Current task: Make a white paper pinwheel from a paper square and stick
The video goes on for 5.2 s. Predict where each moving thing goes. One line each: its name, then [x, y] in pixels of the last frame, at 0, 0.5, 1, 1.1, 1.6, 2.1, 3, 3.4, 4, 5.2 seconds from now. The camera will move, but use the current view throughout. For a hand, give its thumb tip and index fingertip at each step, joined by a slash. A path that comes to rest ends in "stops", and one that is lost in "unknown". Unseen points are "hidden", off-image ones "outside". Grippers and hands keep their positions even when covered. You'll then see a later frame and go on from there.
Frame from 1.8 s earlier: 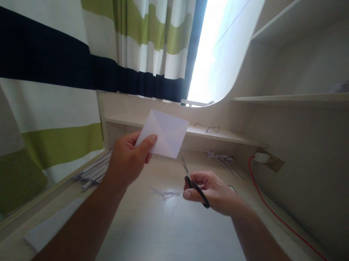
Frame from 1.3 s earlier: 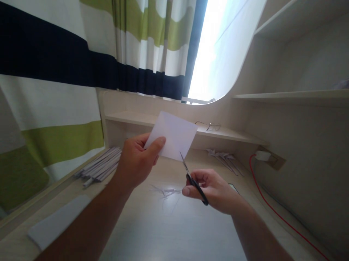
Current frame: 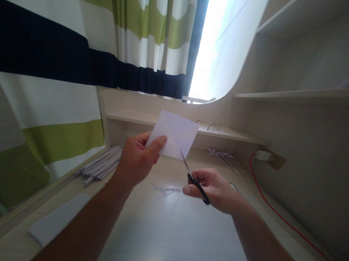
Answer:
white paper square: [173, 135] [172, 136] [172, 136] [172, 136] [176, 138] [179, 140] stops
left hand: [165, 138]/[158, 154] [164, 138]/[157, 154] [164, 138]/[157, 153] [164, 138]/[157, 153] [167, 140]/[160, 156] [170, 142]/[163, 158] stops
right hand: [182, 191]/[191, 192] [183, 190]/[196, 194] [183, 188]/[197, 194] [183, 188]/[197, 194] [183, 188]/[197, 193] [183, 186]/[196, 192] [183, 184]/[196, 190] stops

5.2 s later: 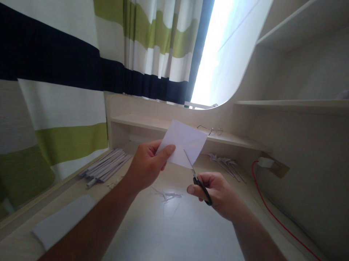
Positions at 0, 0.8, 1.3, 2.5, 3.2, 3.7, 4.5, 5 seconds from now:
white paper square: [182, 144] [183, 144] [183, 145] [194, 166] [175, 140] stops
black-handled scissors: [196, 178] [196, 179] [196, 179] [221, 161] [203, 175] [196, 187] [196, 185] [196, 184]
left hand: [174, 146]/[165, 162] [174, 147]/[166, 163] [175, 146]/[166, 163] [190, 164]/[189, 165] [171, 143]/[169, 152] [166, 142]/[163, 155] [170, 143]/[165, 156] [169, 143]/[163, 157]
right hand: [186, 188]/[198, 197] [185, 188]/[198, 197] [185, 189]/[198, 197] [202, 167]/[201, 164] [196, 184]/[195, 187] [188, 205]/[193, 203] [188, 202]/[197, 204] [188, 201]/[198, 206]

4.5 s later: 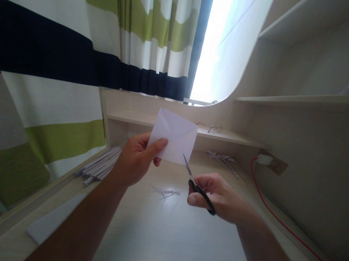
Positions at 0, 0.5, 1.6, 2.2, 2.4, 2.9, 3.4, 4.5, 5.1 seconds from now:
white paper square: [173, 137] [171, 137] [171, 138] [174, 140] [175, 140] [177, 143] stops
left hand: [167, 141]/[162, 155] [167, 140]/[160, 155] [168, 140]/[161, 154] [169, 142]/[162, 156] [171, 143]/[163, 158] [173, 145]/[165, 159] stops
right hand: [186, 202]/[196, 202] [186, 200]/[197, 205] [185, 192]/[198, 202] [186, 191]/[196, 200] [185, 191]/[195, 200] [185, 189]/[195, 200] [185, 189]/[196, 200] stops

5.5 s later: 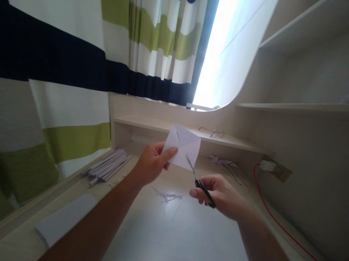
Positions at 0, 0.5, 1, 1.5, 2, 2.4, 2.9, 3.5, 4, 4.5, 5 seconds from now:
white paper square: [182, 147] [186, 160] [195, 170] [200, 161] [199, 159] [197, 161] [179, 144] stops
black-handled scissors: [197, 181] [226, 159] [223, 163] [231, 161] [223, 163] [219, 165] [207, 173] [196, 181] stops
left hand: [177, 147]/[170, 161] [182, 158]/[177, 167] [187, 157]/[182, 162] [195, 163]/[192, 160] [193, 162]/[190, 171] [193, 163]/[187, 173] [176, 147]/[171, 157] [174, 146]/[168, 158] [175, 147]/[170, 159] [175, 147]/[169, 160] [174, 148]/[167, 161]
right hand: [189, 193]/[197, 201] [209, 168]/[211, 168] [206, 172]/[206, 174] [210, 165]/[211, 169] [204, 171]/[206, 177] [201, 174]/[204, 179] [197, 180]/[198, 184] [187, 193]/[195, 197] [187, 194]/[198, 198] [188, 193]/[200, 199] [187, 191]/[199, 201]

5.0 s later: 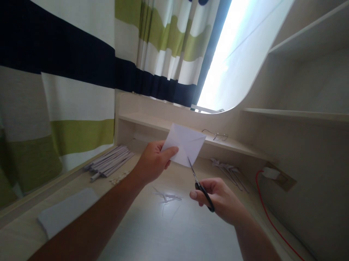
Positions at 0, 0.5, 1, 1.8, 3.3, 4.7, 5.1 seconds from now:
white paper square: [184, 145] [184, 145] [186, 148] [188, 149] [189, 149] stops
left hand: [178, 148]/[170, 161] [178, 148]/[170, 161] [181, 151]/[174, 163] [182, 152]/[175, 164] stops

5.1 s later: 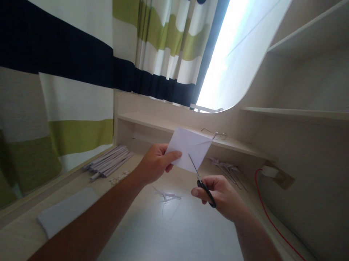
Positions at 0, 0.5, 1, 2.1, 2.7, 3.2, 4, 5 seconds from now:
white paper square: [188, 150] [188, 150] [184, 145] [180, 141] [198, 158] [198, 174] [192, 172] [176, 146]
black-handled scissors: [200, 181] [200, 181] [199, 182] [207, 177] [223, 165] [221, 171] [221, 168] [193, 191]
left hand: [182, 153]/[174, 164] [181, 152]/[174, 164] [178, 149]/[170, 161] [175, 145]/[169, 156] [193, 161]/[184, 173] [195, 168]/[194, 160] [192, 174]/[193, 174] [179, 145]/[177, 143]
right hand: [190, 190]/[200, 201] [190, 190]/[200, 200] [189, 191]/[200, 200] [196, 187]/[204, 193] [205, 171]/[206, 174] [205, 179]/[208, 184] [203, 176]/[206, 181] [189, 206]/[197, 203]

